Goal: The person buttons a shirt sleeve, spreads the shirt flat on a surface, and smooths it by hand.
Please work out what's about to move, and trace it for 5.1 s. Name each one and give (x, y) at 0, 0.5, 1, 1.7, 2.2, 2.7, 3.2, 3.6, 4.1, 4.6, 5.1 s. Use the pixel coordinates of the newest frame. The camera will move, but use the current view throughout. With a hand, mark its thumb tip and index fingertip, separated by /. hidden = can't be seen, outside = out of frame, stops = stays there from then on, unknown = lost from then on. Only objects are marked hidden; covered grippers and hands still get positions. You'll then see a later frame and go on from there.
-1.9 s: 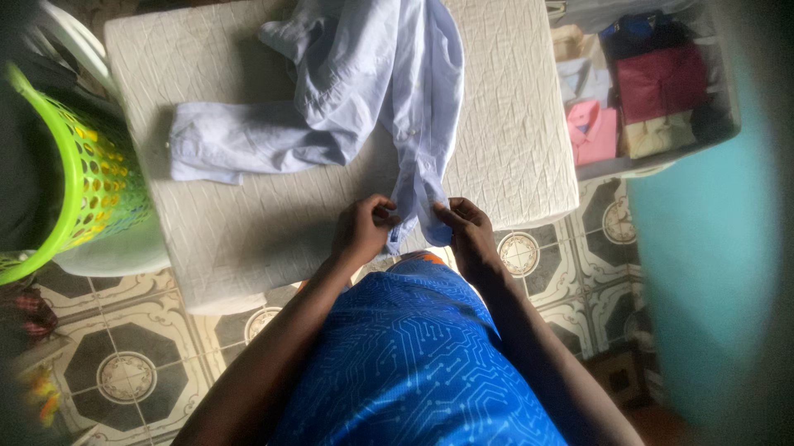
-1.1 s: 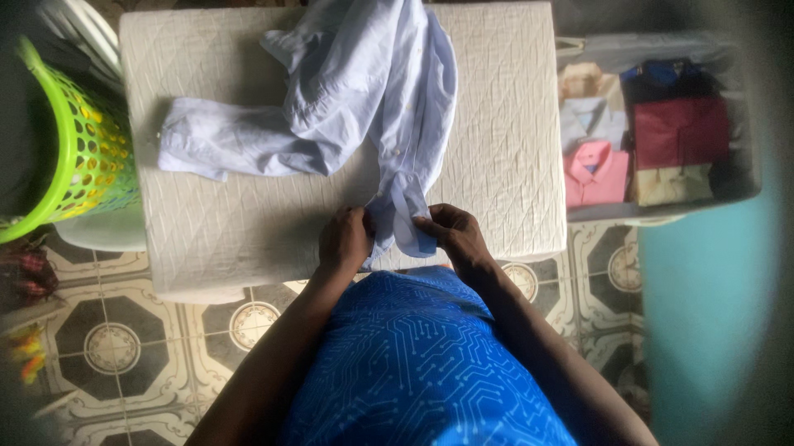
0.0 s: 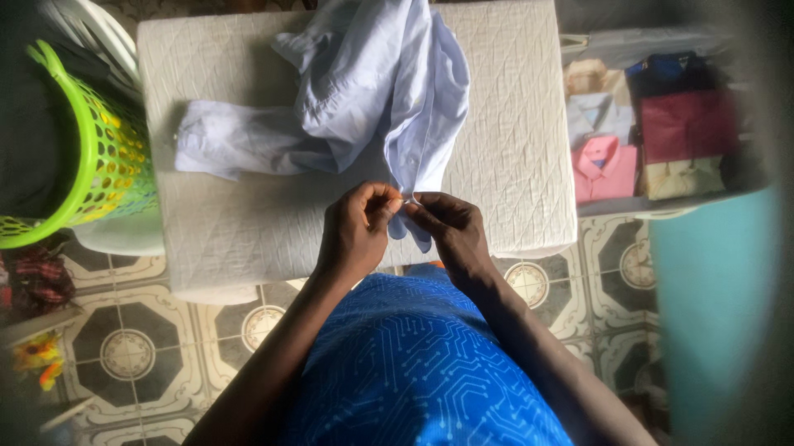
left hand: (398, 202)/(394, 200) (394, 201)/(392, 196) (397, 196)/(400, 195) (404, 199)/(388, 182) (406, 245)/(400, 222) (396, 217)/(390, 207) (417, 206)/(410, 206) (408, 194)/(398, 199) (415, 194)/(410, 200) (406, 192)/(406, 195) (416, 194)/(415, 200)
right hand: (411, 208)/(404, 203) (408, 216)/(404, 206) (409, 212)/(411, 202) (416, 209)/(415, 203) (423, 219)/(419, 216) (421, 226)/(417, 220) (424, 215)/(424, 209) (428, 202)/(434, 197) (428, 204)/(422, 201) (426, 207)/(418, 197) (424, 209)/(423, 200)

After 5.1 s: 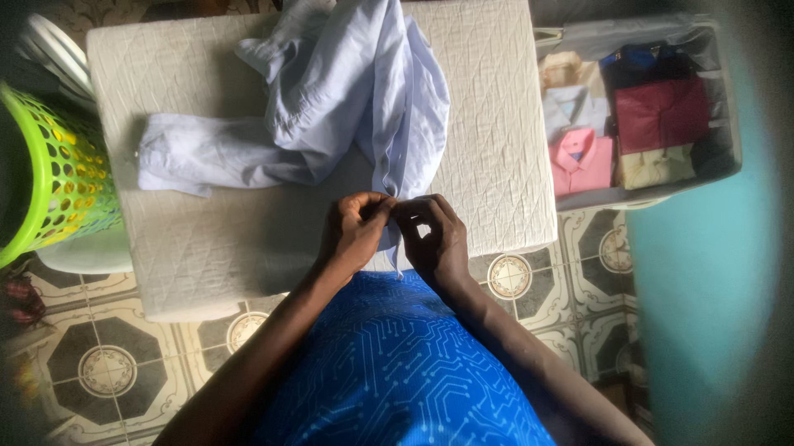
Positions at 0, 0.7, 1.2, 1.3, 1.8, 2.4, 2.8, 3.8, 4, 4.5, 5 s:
left hand: (392, 200)/(391, 205) (390, 209)/(388, 212) (400, 233)/(391, 229) (399, 234)/(392, 226) (392, 213)/(385, 207) (395, 191)/(386, 193) (369, 183)/(359, 189) (386, 204)/(379, 202) (382, 194)/(374, 196) (394, 191)/(385, 194) (393, 185)/(385, 190)
right hand: (399, 216)/(398, 207) (403, 209)/(400, 210) (407, 229)/(402, 231) (412, 207)/(408, 207) (404, 206)/(414, 205) (408, 199)/(396, 198) (430, 188)/(418, 188) (415, 197)/(406, 195) (422, 191)/(416, 193) (406, 199)/(411, 203) (401, 198)/(400, 194)

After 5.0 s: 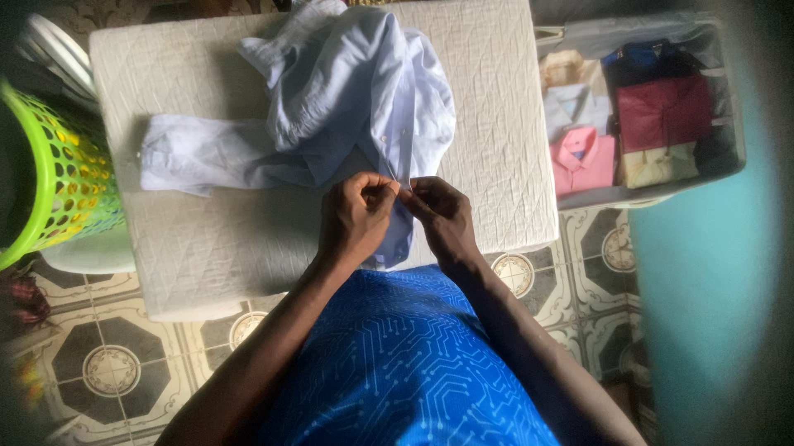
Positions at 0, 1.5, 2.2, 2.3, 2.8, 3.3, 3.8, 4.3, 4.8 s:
light blue button-up shirt: (354, 118) (352, 116) (355, 117) (355, 118) (358, 120) (353, 122) (362, 115) (349, 121) (321, 130)
left hand: (397, 183)/(389, 188) (391, 185)/(394, 195) (394, 194)/(383, 189) (394, 206)/(384, 196) (391, 211)/(387, 208) (377, 178)/(379, 180) (394, 187)/(395, 180) (387, 189)/(380, 188) (365, 183)/(358, 186)
right hand: (404, 197)/(404, 192) (406, 201)/(405, 197) (401, 216)/(402, 210) (399, 225)/(400, 224) (395, 200)/(397, 202) (412, 184)/(401, 198) (412, 190)/(410, 194) (422, 172)/(417, 177) (373, 186)/(381, 183)

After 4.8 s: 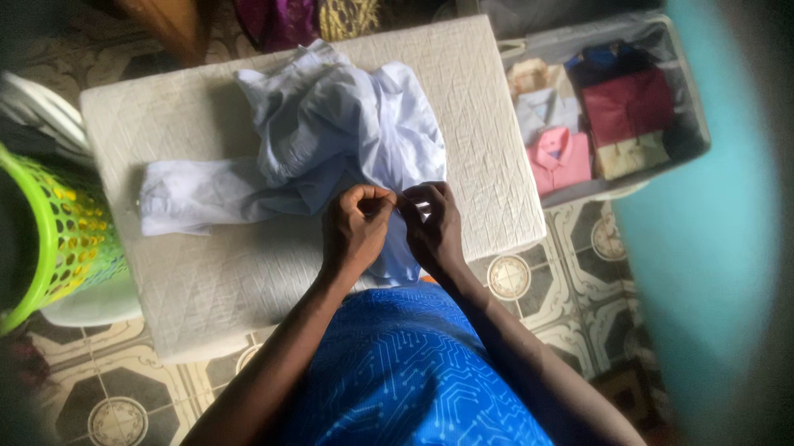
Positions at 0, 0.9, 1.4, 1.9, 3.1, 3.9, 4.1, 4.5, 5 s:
light blue button-up shirt: (347, 151) (358, 147) (357, 147) (361, 147) (356, 144) (363, 148) (367, 148) (368, 150) (372, 155)
left hand: (393, 196)/(386, 199) (387, 200)/(391, 206) (396, 192)/(405, 200) (409, 189)/(414, 193) (412, 198)/(410, 207) (415, 220)/(403, 225) (394, 194)/(377, 178) (399, 189)/(393, 194) (408, 189)/(396, 197)
right hand: (400, 198)/(406, 194) (400, 212)/(398, 207) (407, 213)/(402, 200) (423, 208)/(426, 195) (427, 203)/(423, 206) (408, 188)/(407, 189) (414, 191)/(413, 194) (412, 197)/(419, 189) (433, 170)/(432, 171)

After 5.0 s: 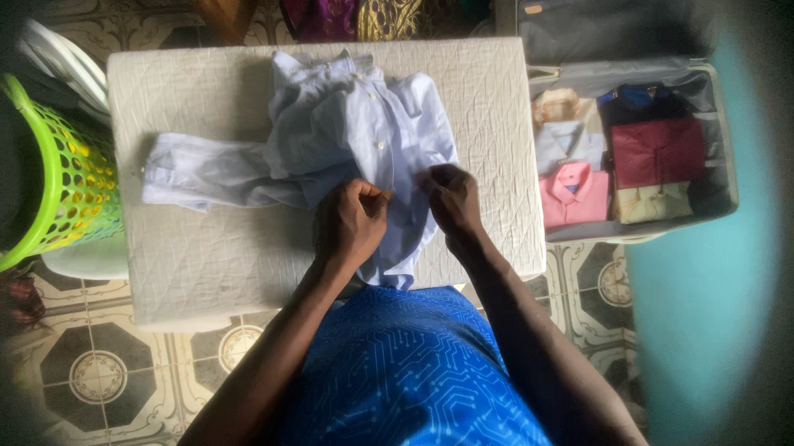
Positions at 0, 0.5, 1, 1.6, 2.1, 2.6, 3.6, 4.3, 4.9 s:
left hand: (390, 193)/(377, 199) (384, 187)/(378, 196) (380, 182)/(377, 190) (392, 186)/(396, 191) (383, 178)/(393, 186) (386, 189)/(392, 194) (384, 196)/(366, 183) (368, 185)/(361, 199) (372, 200)/(370, 199)
right hand: (419, 177)/(418, 178) (396, 186)/(393, 189) (402, 194)/(394, 184) (397, 196)/(399, 186) (395, 196)/(393, 184) (397, 197)/(401, 190) (396, 202)/(400, 186) (411, 206)/(398, 196) (400, 189)/(385, 194)

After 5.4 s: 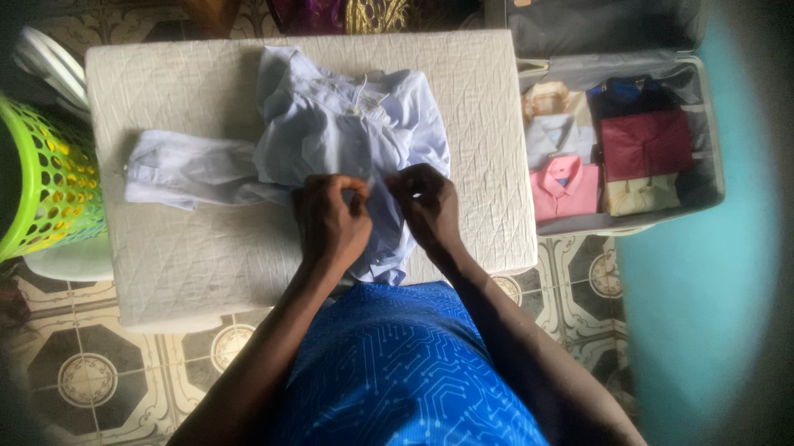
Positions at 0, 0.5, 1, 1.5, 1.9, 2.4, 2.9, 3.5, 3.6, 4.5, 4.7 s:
left hand: (362, 199)/(358, 193) (371, 184)/(361, 185) (372, 188)/(373, 192) (384, 190)/(388, 193) (374, 190)/(381, 197) (381, 196)/(359, 183) (346, 177)/(353, 190) (360, 186)/(361, 179) (363, 190)/(362, 182) (371, 183)/(365, 180) (368, 185)/(365, 179)
right hand: (392, 183)/(395, 182) (385, 195)/(380, 192) (397, 201)/(386, 191) (388, 199)/(390, 193) (381, 203)/(385, 196) (392, 198)/(388, 203) (375, 236)/(379, 237) (384, 181)/(378, 183) (385, 181)/(378, 184) (382, 190)/(383, 180) (390, 190)/(382, 180)

